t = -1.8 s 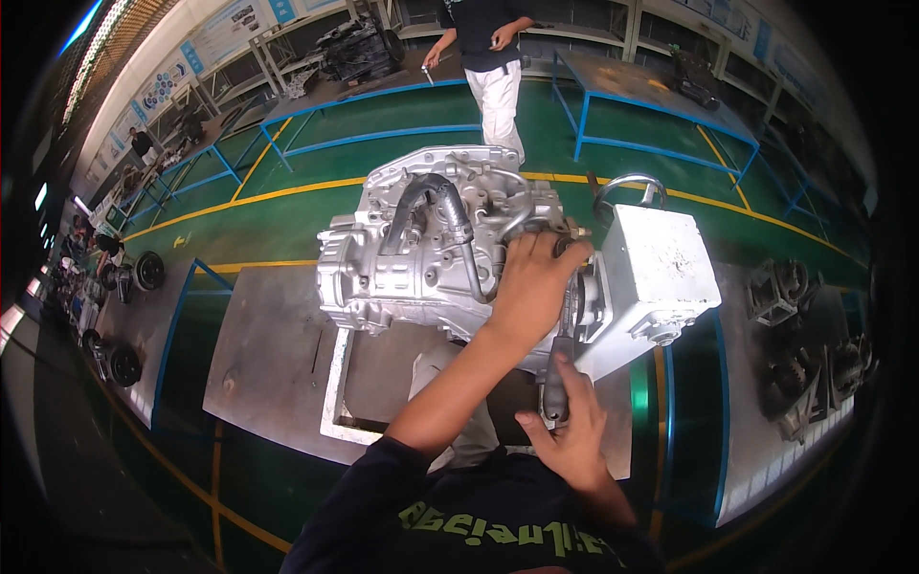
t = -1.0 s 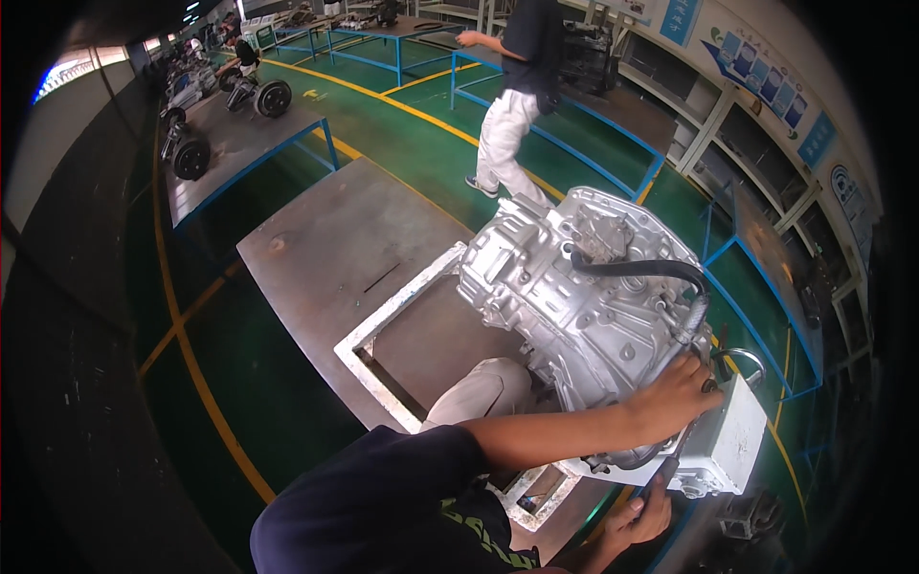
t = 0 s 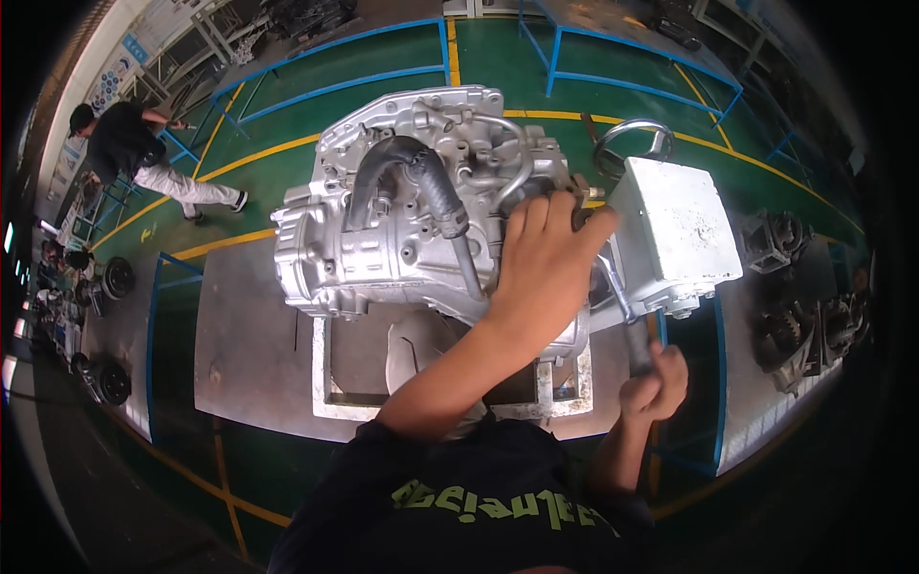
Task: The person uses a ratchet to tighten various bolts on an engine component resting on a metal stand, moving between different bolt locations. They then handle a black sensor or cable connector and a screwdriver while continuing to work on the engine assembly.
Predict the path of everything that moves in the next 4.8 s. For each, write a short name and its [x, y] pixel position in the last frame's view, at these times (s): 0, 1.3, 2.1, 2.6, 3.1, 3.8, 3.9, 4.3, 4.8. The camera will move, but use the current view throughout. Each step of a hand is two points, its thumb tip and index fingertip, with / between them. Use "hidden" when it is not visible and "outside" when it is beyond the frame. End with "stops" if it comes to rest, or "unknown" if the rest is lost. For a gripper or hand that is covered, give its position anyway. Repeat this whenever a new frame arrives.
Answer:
ratchet wrench with gray handle: [630, 316] [646, 301] [621, 251] [613, 243] [612, 288] [569, 323] [557, 321] [624, 274] [631, 269]
left hand: [579, 249]/[612, 219] [599, 238]/[608, 213] [598, 225]/[601, 201] [585, 241]/[594, 207] [566, 236]/[591, 205] [576, 222]/[590, 202] [579, 224]/[589, 204] [556, 229]/[588, 199] [558, 230]/[582, 201]
right hand: [652, 371]/[652, 341] [661, 324]/[677, 299] [630, 264]/[612, 219] [606, 252]/[616, 241] [615, 318]/[631, 274] [555, 409]/[575, 373] [528, 417]/[542, 386] [658, 337]/[660, 307] [667, 321]/[663, 303]

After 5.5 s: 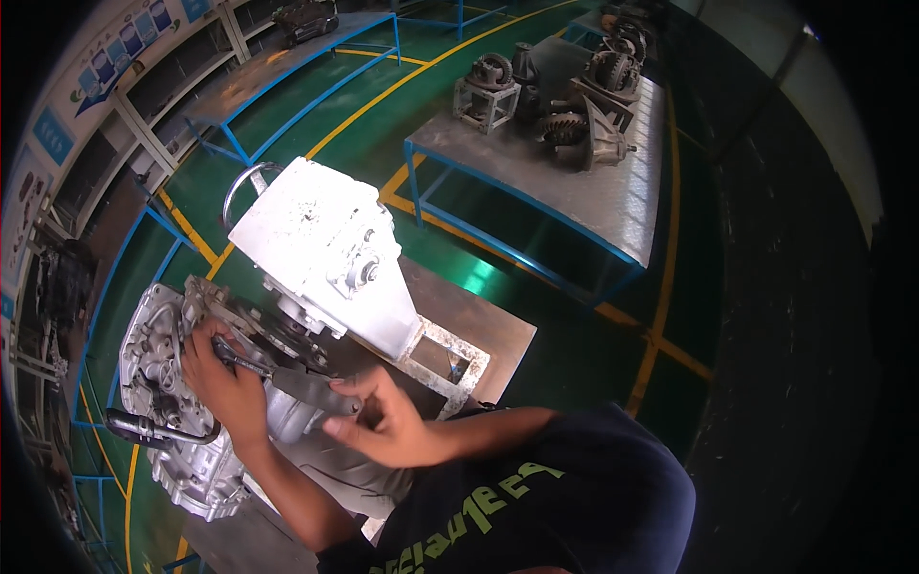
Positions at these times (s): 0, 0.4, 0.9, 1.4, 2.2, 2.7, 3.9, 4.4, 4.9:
ratchet wrench with gray handle: [276, 376] [272, 378] [275, 348] [282, 326] [279, 341] [274, 366] [372, 369] [557, 415] [520, 449]
left hand: [227, 348]/[214, 321] [227, 348]/[215, 323] [231, 349]/[216, 326] [231, 355]/[214, 325] [228, 348]/[213, 322] [226, 345]/[212, 323] [316, 356]/[262, 343] [496, 556]/[486, 554] [565, 557]/[568, 556]
right hand: [331, 418]/[336, 385] [331, 422]/[334, 381] [334, 360]/[331, 324] [331, 326]/[334, 310] [325, 338]/[335, 327] [307, 384]/[318, 357] [374, 397]/[377, 396] [554, 426]/[557, 424] [540, 450]/[540, 441]

